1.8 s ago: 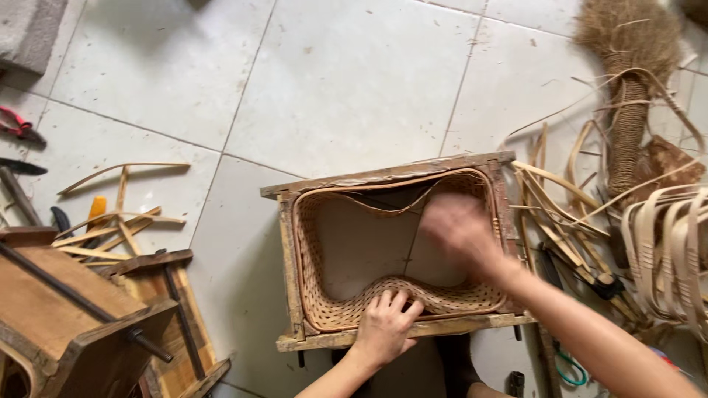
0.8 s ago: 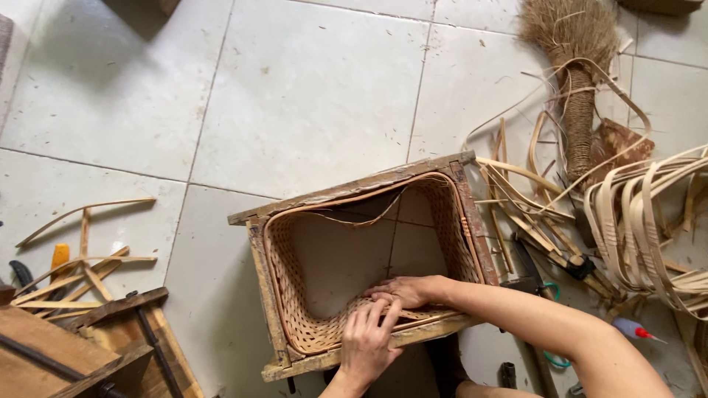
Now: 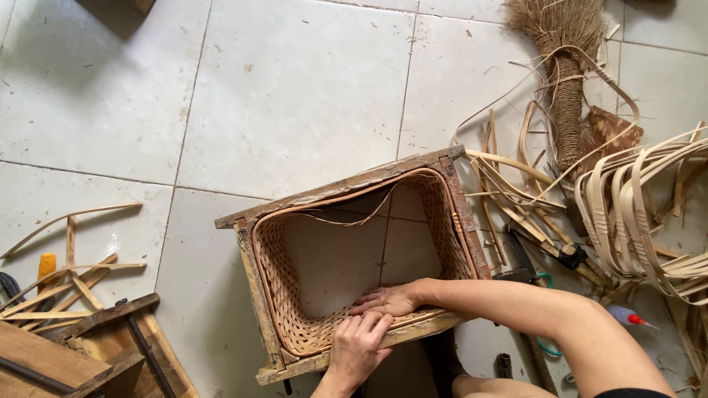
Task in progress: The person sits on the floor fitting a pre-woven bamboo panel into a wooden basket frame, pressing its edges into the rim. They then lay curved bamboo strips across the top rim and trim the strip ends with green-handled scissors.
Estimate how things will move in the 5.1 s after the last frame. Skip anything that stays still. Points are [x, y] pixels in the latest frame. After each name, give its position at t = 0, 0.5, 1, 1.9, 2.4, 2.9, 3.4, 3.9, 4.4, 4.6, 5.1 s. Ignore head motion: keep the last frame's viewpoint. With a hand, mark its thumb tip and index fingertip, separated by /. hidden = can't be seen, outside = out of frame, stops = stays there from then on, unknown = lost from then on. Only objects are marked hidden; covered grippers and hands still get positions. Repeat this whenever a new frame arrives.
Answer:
woven bamboo panel: [343, 321] [361, 300] [390, 287] [390, 292] [365, 283] [358, 298] [353, 282] [366, 278] [366, 275] [370, 282] [348, 300]
left hand: [387, 352]/[388, 316] [366, 230]/[341, 174] [388, 292]/[384, 259] [392, 300]/[397, 282] [362, 200]/[342, 153] [347, 192]/[332, 160] [347, 197]/[335, 162] [355, 184]/[343, 158] [343, 165]/[343, 160] [344, 168]/[345, 162] [388, 337]/[391, 286]
right hand: [369, 321]/[353, 310] [345, 253]/[344, 252] [388, 264]/[401, 264] [472, 309]/[472, 292] [352, 221]/[346, 219] [297, 301]/[307, 287] [316, 266]/[318, 258] [334, 204]/[333, 199] [331, 190]/[330, 186] [324, 202]/[322, 197] [369, 300]/[353, 294]

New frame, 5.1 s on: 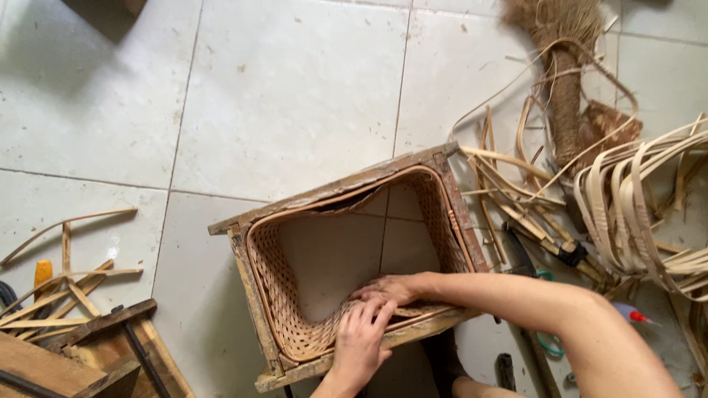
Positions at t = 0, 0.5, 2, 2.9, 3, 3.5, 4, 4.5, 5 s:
woven bamboo panel: [348, 313] [342, 318] [381, 324] [381, 324] [381, 324] [381, 324] [381, 324] [370, 326] [373, 311]
thin bamboo strip hoop: hidden hidden [565, 141] [354, 215] [352, 211] [359, 205] [359, 208] [360, 212] [363, 204]
left hand: [391, 353]/[393, 299] [384, 353]/[379, 311] [391, 285]/[382, 261] [416, 317]/[421, 308] [413, 318]/[418, 309] [387, 301]/[391, 298] [336, 241]/[330, 223] [332, 239]/[335, 236] [324, 222]/[331, 227]
right hand: [370, 312]/[353, 305] [364, 301]/[354, 304] [613, 192]/[608, 187] [385, 209]/[386, 201] [378, 203]/[381, 195] [404, 194]/[409, 192] [443, 219]/[423, 202] [447, 244]/[419, 221] [432, 241]/[421, 221]

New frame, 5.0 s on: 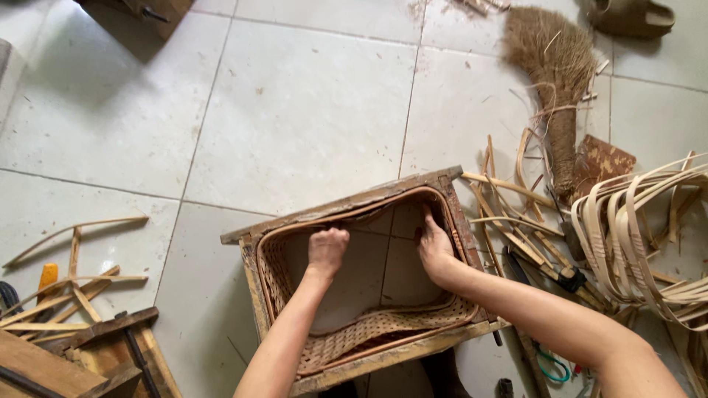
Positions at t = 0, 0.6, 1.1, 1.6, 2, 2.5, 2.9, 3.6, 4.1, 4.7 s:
thin bamboo strip hoop: [371, 221] [357, 223] [358, 223] [355, 223] [353, 222] [353, 223] [347, 226] hidden hidden hidden
left hand: [333, 236]/[339, 242] [325, 312]/[317, 314] [321, 313]/[317, 311] [324, 307]/[321, 307] [327, 307]/[323, 309] [345, 324]/[369, 316] [360, 331]/[364, 333] [339, 220]/[336, 215] [336, 224]/[332, 209] [361, 289]/[359, 280]
right hand: [435, 259]/[425, 239] [382, 310]/[387, 310] [379, 305]/[370, 297] [372, 281]/[368, 272] [370, 276]/[366, 269] [388, 312]/[381, 313] [385, 321]/[385, 316] [363, 210]/[359, 206] [358, 215]/[360, 210] [373, 284]/[372, 276]

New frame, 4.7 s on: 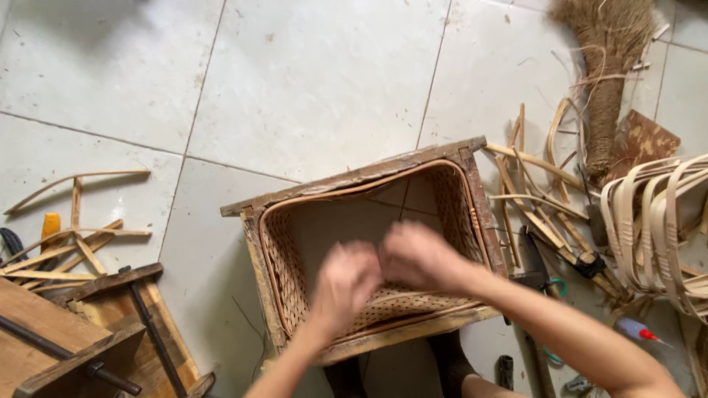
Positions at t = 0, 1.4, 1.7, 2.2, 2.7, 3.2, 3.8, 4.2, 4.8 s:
woven bamboo panel: [389, 305] [388, 305] [389, 306] [384, 306] [386, 309] [401, 306] [362, 329] stops
wide bamboo rim hoop: hidden hidden hidden hidden hidden hidden outside outside [412, 164]
left hand: [375, 272]/[374, 262] [389, 335]/[383, 328] [392, 335]/[386, 327] [394, 353]/[386, 326] [388, 357]/[394, 326] [377, 325]/[390, 312] [394, 315]/[392, 295] [473, 358]/[468, 300] [294, 349]/[287, 327]
right hand: [387, 266]/[386, 257] [401, 343]/[401, 329] [402, 337]/[402, 327] [406, 335]/[402, 326] [424, 351]/[409, 327] [422, 364]/[408, 336] outside [578, 340]/[582, 335] [406, 362]/[363, 346]

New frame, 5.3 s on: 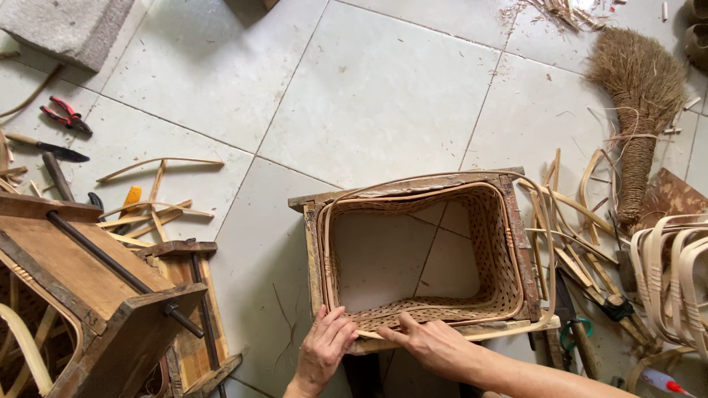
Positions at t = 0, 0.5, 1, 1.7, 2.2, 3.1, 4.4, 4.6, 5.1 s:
wide bamboo rim hoop: [434, 176] [414, 165] [415, 169] [407, 148] [401, 169] [404, 208] [391, 252] [388, 241] [385, 210]
left hand: [354, 334]/[352, 323] [364, 351]/[351, 315] [362, 346]/[350, 319] [360, 355]/[349, 329] [359, 347]/[346, 323] [363, 396]/[345, 369] outside/[335, 394] outside/[331, 387] [349, 373]/[335, 353]
right hand: [418, 346]/[383, 323] [397, 325]/[378, 317] [399, 323]/[379, 317] [492, 184]/[495, 196] [484, 209]/[495, 209] [520, 366]/[506, 345] outside/[470, 385] outside [309, 291]/[314, 281]

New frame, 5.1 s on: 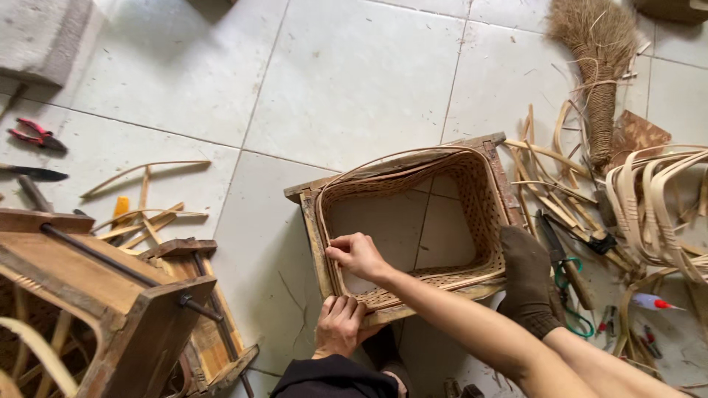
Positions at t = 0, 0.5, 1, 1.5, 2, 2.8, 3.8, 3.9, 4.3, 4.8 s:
wide bamboo rim hoop: [393, 155] [391, 155] [399, 175] [398, 194] [394, 186] [385, 192] [384, 196] [381, 197] [377, 206] [380, 198]
left hand: [380, 325]/[362, 307] [381, 317]/[362, 298] [335, 239]/[326, 239] [324, 217]/[307, 220] [329, 215]/[308, 213] [404, 188]/[403, 185] [406, 194]/[402, 194] [405, 197]/[400, 191] [398, 208]/[389, 183] [406, 198]/[387, 156]
right hand: [326, 249]/[329, 241] [374, 174]/[370, 169] [410, 174]/[401, 171] [407, 194]/[406, 189] [404, 186]/[399, 183] [493, 211]/[497, 201] [490, 203]/[496, 203] [491, 212]/[502, 209] [517, 282]/[497, 264] [432, 300]/[434, 286]

